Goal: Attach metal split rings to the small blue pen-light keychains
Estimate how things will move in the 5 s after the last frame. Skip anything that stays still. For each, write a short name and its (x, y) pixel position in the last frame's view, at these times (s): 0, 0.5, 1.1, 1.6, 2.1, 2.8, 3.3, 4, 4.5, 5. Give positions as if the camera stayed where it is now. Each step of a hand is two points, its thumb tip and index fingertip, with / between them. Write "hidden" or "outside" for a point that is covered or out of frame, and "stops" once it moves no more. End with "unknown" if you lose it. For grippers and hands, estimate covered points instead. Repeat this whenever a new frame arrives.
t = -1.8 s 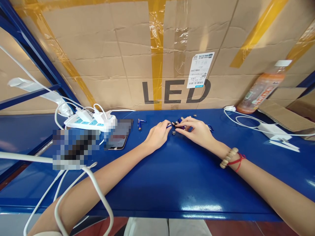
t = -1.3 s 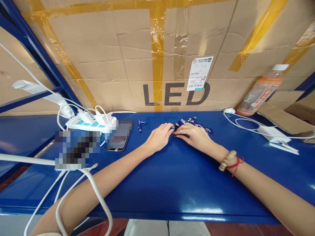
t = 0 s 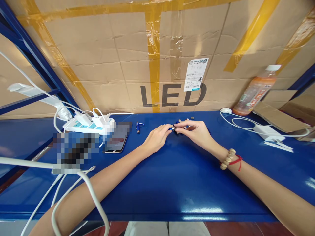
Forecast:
right hand: (176, 129)/(174, 126) (174, 136)/(177, 136) (172, 134)/(175, 136) (172, 132)/(177, 134) (177, 131)/(173, 131) (175, 136)/(180, 137) (172, 135)/(176, 137) (174, 133)/(175, 131) (174, 131)/(172, 129) (177, 131)/(173, 128)

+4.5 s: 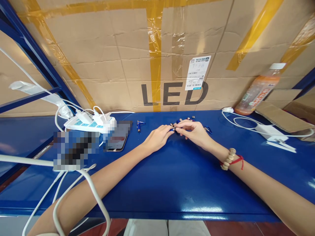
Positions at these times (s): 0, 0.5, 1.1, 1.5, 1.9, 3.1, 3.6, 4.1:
right hand: (175, 129)/(173, 128) (178, 130)/(174, 127) (175, 135)/(179, 136) (173, 134)/(176, 136) (172, 132)/(179, 137) (196, 134)/(195, 132) (179, 126)/(182, 124) (177, 126)/(175, 125)

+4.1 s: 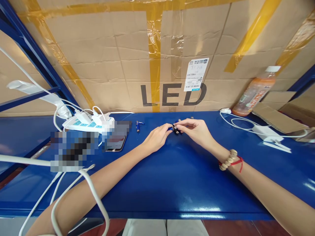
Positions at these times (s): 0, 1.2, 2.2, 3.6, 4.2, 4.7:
blue pen-light end cap with clasp: hidden hidden hidden (198, 129) (173, 130) (171, 132)
right hand: (176, 126)/(174, 125) (174, 135)/(177, 138) (173, 133)/(176, 134) (197, 127)/(197, 127) (174, 135)/(169, 127) (172, 135)/(168, 132)

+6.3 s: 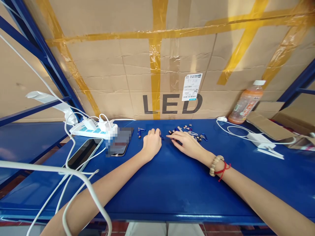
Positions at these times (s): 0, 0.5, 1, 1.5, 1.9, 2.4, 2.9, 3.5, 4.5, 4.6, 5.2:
blue pen-light: (160, 136) (154, 130) (157, 132) (158, 133) (158, 133) (158, 134) hidden hidden (149, 137) stops
black pen-light: (172, 134) (172, 134) (172, 134) (172, 134) (172, 134) (173, 136) (173, 133) (166, 132) (166, 139) stops
left hand: (158, 135)/(160, 135) (158, 136)/(154, 130) (155, 136)/(156, 131) (158, 135)/(157, 130) (155, 137)/(158, 128) (152, 138)/(156, 131) (157, 133)/(158, 130) (166, 134)/(169, 132) (171, 138)/(170, 141) stops
right hand: (173, 140)/(165, 137) (175, 139)/(172, 136) (176, 139)/(172, 137) (176, 140)/(172, 138) (176, 139)/(172, 138) (178, 138)/(178, 138) (178, 135)/(177, 134) (191, 128)/(184, 126) (187, 132)/(184, 127) stops

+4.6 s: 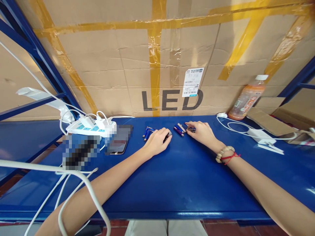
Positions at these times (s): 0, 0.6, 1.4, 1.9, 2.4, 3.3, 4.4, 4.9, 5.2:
right hand: (188, 129)/(184, 124) (188, 130)/(185, 124) (172, 134)/(172, 136) (172, 136)/(171, 137) (185, 129)/(183, 127) (188, 131)/(187, 131) (175, 133)/(173, 131) (186, 128)/(180, 124) (186, 128)/(186, 128)

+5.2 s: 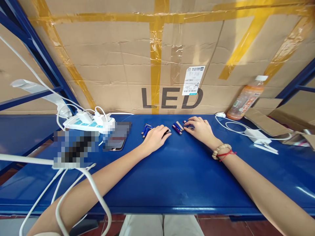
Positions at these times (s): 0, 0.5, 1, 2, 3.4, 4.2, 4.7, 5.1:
black pen-light end cap with clasp: hidden hidden hidden (191, 129) (173, 129) (173, 131) (173, 133) (172, 134)
right hand: (185, 127)/(184, 126) (187, 126)/(187, 126) (171, 132)/(172, 134) (190, 127)/(191, 127) (174, 131)/(171, 128) (174, 131)/(174, 132) (172, 133)/(175, 136) (171, 136)/(173, 137)

